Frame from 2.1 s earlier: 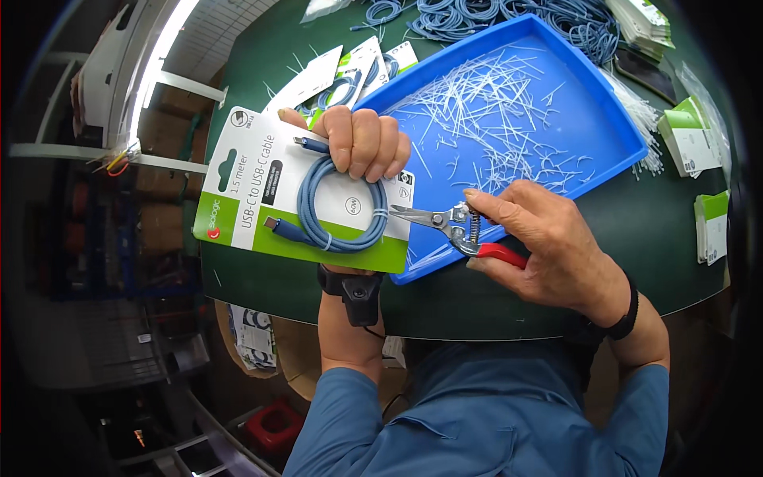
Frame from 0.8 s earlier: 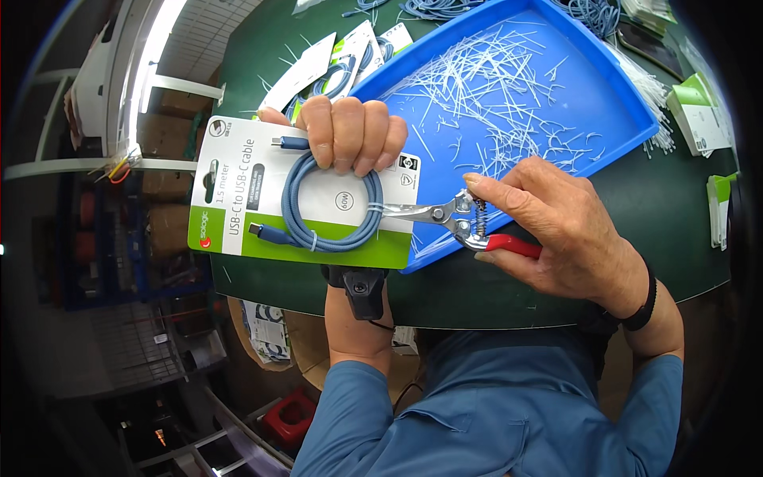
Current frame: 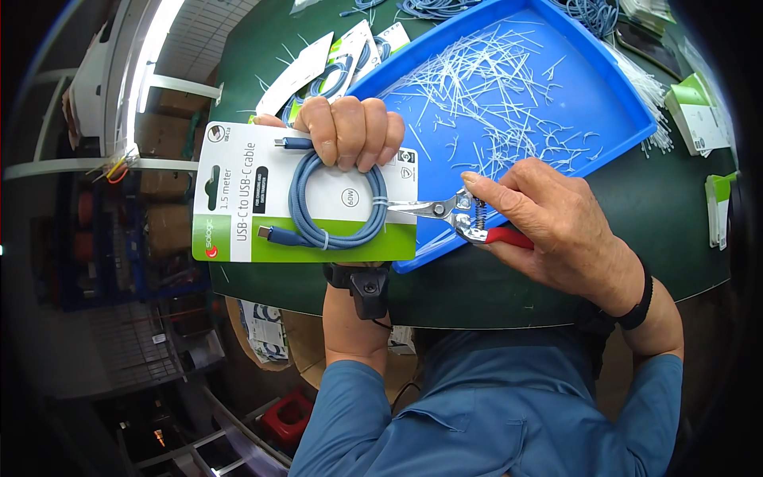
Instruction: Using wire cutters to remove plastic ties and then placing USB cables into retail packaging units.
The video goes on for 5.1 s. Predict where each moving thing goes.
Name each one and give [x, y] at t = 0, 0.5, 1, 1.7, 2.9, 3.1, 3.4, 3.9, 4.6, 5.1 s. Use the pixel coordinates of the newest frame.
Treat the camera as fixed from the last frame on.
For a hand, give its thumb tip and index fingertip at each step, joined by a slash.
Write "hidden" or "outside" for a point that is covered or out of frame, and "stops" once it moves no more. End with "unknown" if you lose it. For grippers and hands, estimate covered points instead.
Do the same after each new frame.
red-handled wire cutters: [466, 215] [466, 210] [467, 189] [468, 168] [499, 132] [492, 134] [483, 141] [484, 139] [486, 140] [476, 145]
carded blue USB-C cable: [305, 193] [307, 190] [331, 195] [316, 194] hidden hidden hidden hidden hidden hidden
carded blue USB-C cable: [333, 74] [333, 74] [333, 74] [333, 74] [333, 74] [333, 74] [336, 72] [317, 69] [375, 116] [384, 123]
left hand: [257, 115]/[321, 167] [262, 112]/[319, 157] [283, 117]/[352, 159] [261, 131]/[329, 160] [234, 197]/[261, 202] [329, 86]/[316, 83] [365, 75]/[330, 67] [326, 71]/[309, 67] [348, 114]/[362, 92] [364, 129]/[377, 102]
right hand: [501, 234]/[465, 179] [510, 227]/[468, 172] [447, 239]/[456, 179] [444, 203]/[450, 164] [492, 163]/[494, 119] [489, 165]/[492, 120] [481, 174]/[486, 124] [477, 177]/[477, 114] [494, 177]/[492, 97] [493, 179]/[487, 106]

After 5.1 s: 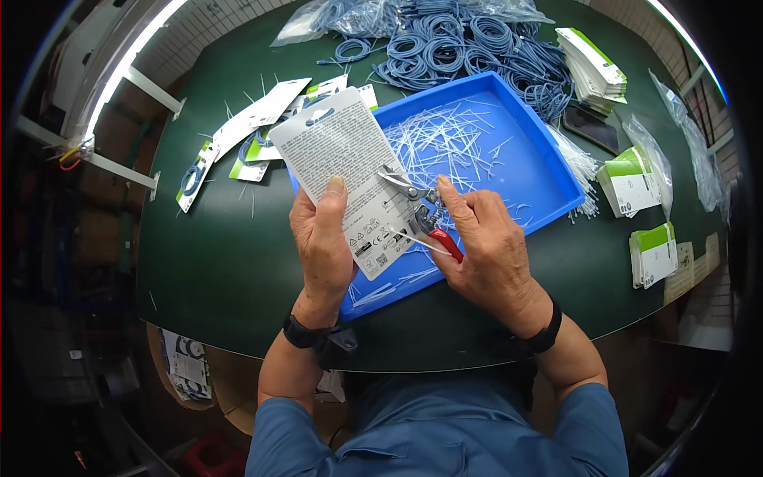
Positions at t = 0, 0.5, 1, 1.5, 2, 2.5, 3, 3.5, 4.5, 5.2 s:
red-handled wire cutters: [426, 211] [428, 223] [443, 277] [437, 272] [436, 277] [409, 262] [410, 265] [457, 236] [383, 279] [397, 278]
carded blue USB-C cable: [351, 181] [358, 193] [367, 193] [365, 197] [362, 194] [368, 190] [374, 193] [344, 156] [250, 250] [258, 262]
left hand: [334, 184]/[347, 161] [341, 177]/[354, 159] [344, 181]/[362, 165] [338, 183]/[353, 166] [335, 187]/[353, 169] [335, 192]/[362, 175] [341, 194]/[368, 172] [314, 168]/[329, 149] [230, 168]/[275, 229] [231, 170]/[292, 237]
right hand: [435, 241]/[442, 179] [434, 252]/[443, 194] [452, 302]/[457, 247] [443, 301]/[451, 242] [443, 301]/[450, 249] [417, 294]/[429, 230] [417, 297]/[426, 238] [452, 276]/[471, 205] [414, 305]/[388, 250] [436, 293]/[396, 247]

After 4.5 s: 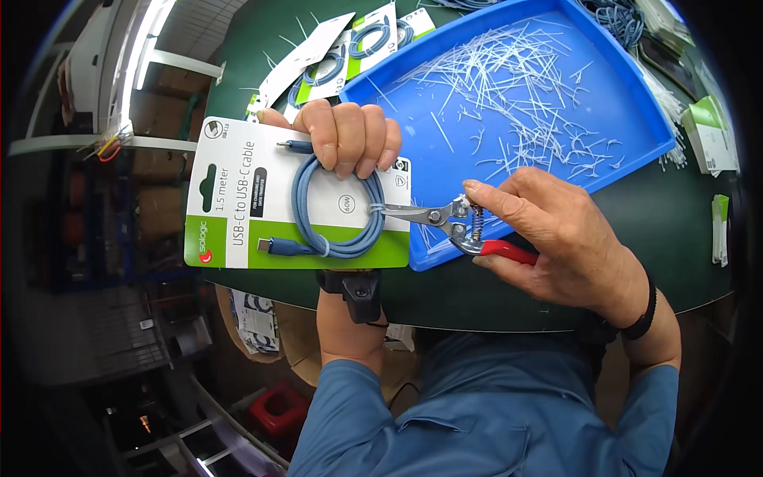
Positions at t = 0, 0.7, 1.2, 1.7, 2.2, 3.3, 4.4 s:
red-handled wire cutters: [461, 223] [478, 222] [485, 217] [485, 215] [488, 218] [508, 220] [490, 242]
carded blue USB-C cable: [298, 197] [310, 210] [318, 204] [316, 203] [327, 224] [407, 228] [336, 287]
left hand: [262, 108]/[323, 169] [261, 108]/[344, 176] [272, 110]/[357, 171] [273, 104]/[357, 176] [274, 118]/[365, 183] [335, 114]/[427, 175] [226, 217]/[364, 215]
right hand: [497, 254]/[467, 187] [522, 241]/[477, 184] [533, 224]/[484, 182] [534, 219]/[478, 175] [537, 223]/[479, 176] [547, 221]/[502, 187] [520, 286]/[498, 203]

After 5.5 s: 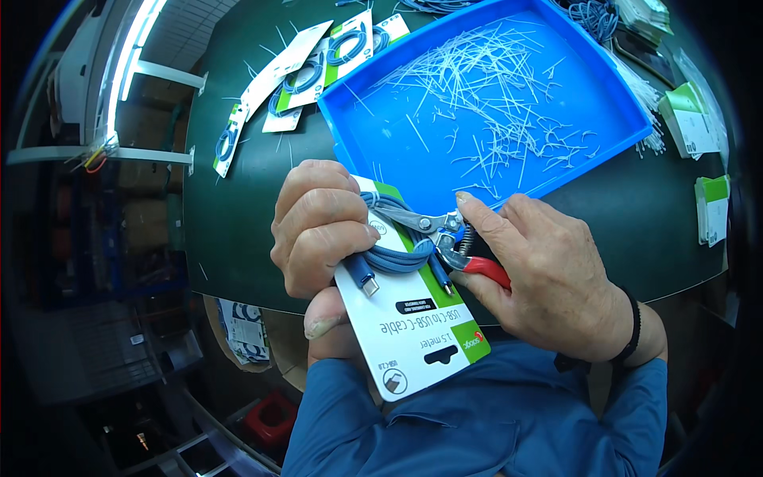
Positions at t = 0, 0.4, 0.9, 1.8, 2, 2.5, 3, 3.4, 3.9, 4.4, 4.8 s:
red-handled wire cutters: [448, 236] [461, 232] [504, 248] [509, 145] [503, 143] [514, 152] [517, 156] [514, 157] [502, 145] [499, 151] [496, 171]
carded blue USB-C cable: [403, 286] [379, 287] [342, 264] hidden hidden hidden hidden hidden hidden hidden hidden
carded blue USB-C cable: [303, 45] [303, 45] [303, 45] [303, 45] [303, 45] [303, 45] [313, 49] [272, 33] [383, 98] [402, 122] [409, 142]
left hand: [334, 365]/[365, 234] [258, 320]/[360, 226] [221, 285]/[317, 211] [233, 328]/[256, 331] [229, 247]/[243, 259] [268, 29]/[262, 41] [305, 51]/[297, 60] [259, 42]/[273, 38] [336, 91]/[355, 65] [375, 125]/[380, 92] [391, 138]/[397, 104]
right hand: [477, 274]/[467, 197] [490, 257]/[474, 196] [525, 293]/[484, 234] [522, 180]/[513, 115] [520, 179]/[511, 113] [527, 186]/[518, 119] [529, 188]/[517, 124] [530, 192]/[517, 126] [513, 189]/[511, 106] [509, 189]/[509, 105] [510, 212]/[516, 133]

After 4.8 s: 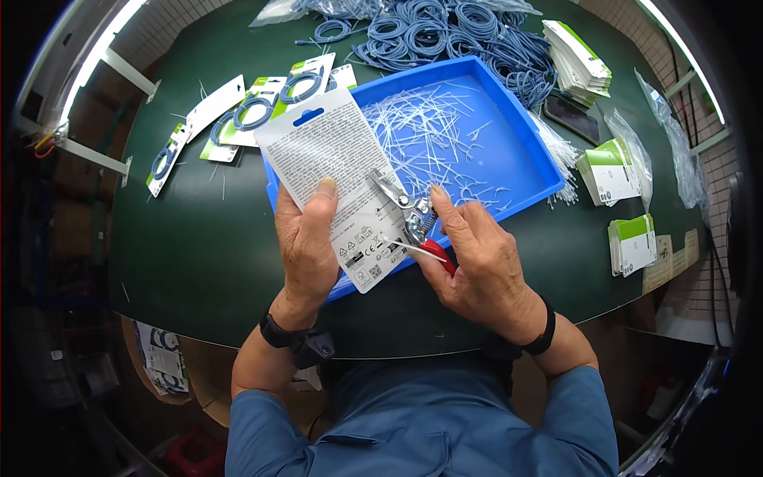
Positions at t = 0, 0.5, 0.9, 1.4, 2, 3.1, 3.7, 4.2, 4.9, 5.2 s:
red-handled wire cutters: [414, 219] [433, 271] [425, 271] [426, 270] [402, 258] [364, 269] [362, 275] [379, 257] [386, 273] [420, 261]
carded blue USB-C cable: [339, 188] [360, 201] [351, 196] [355, 194] [357, 194] [221, 226] [235, 241] [243, 236] [259, 238] [213, 249]
left hand: [325, 184]/[334, 154] [347, 183]/[357, 163] [336, 179]/[346, 158] [334, 179]/[345, 158] [342, 189]/[355, 160] [209, 151]/[245, 206] [208, 152]/[258, 223] [211, 162]/[262, 212] [230, 171]/[276, 220] [177, 185]/[222, 231]
right hand: [423, 255]/[435, 188] [441, 302]/[449, 244] [433, 303]/[438, 243] [429, 303]/[435, 244] [411, 293]/[414, 228] [393, 304]/[373, 240] [397, 302]/[369, 246] [376, 277]/[366, 237] [347, 276]/[357, 253] [367, 292]/[380, 262]

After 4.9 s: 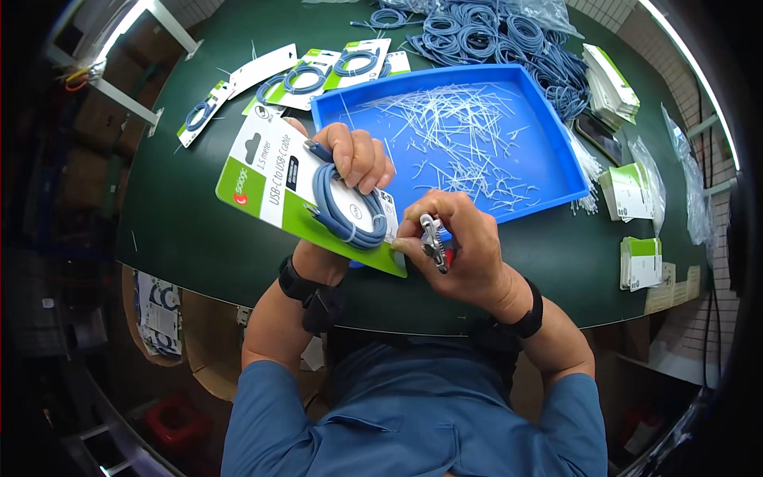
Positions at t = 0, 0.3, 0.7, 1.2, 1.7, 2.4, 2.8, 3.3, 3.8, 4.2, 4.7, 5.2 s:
red-handled wire cutters: [434, 242] [469, 234] [509, 158] [495, 170] [484, 174] [477, 178] [489, 174] [459, 193] [452, 199] [448, 201] [450, 233] [443, 221]
carded blue USB-C cable: [312, 191] [266, 191] [205, 316] hidden hidden hidden hidden hidden hidden hidden hidden hidden
carded blue USB-C cable: [358, 63] [358, 63] [358, 63] [358, 63] [358, 63] [352, 40] [341, 45] [370, 117] [361, 119] [367, 126] [388, 144] hidden
left hand: [295, 120]/[337, 173] [236, 123]/[282, 173] [164, 269]/[209, 297] [159, 289]/[177, 280] [364, 51]/[345, 49] [365, 56]/[342, 37] [315, 33]/[325, 25] [343, 109]/[348, 85] [333, 117]/[341, 98] [339, 123]/[351, 105] [363, 131]/[375, 115] unknown
right hand: [393, 242]/[412, 217] [413, 259]/[432, 229] [484, 172]/[487, 151] [478, 189]/[486, 165] [470, 192]/[483, 163] [464, 201]/[478, 157] [473, 205]/[488, 146] [455, 233]/[474, 164] [451, 234]/[464, 164] [449, 235]/[462, 168] [450, 264]/[466, 205] [434, 263]/[460, 194]

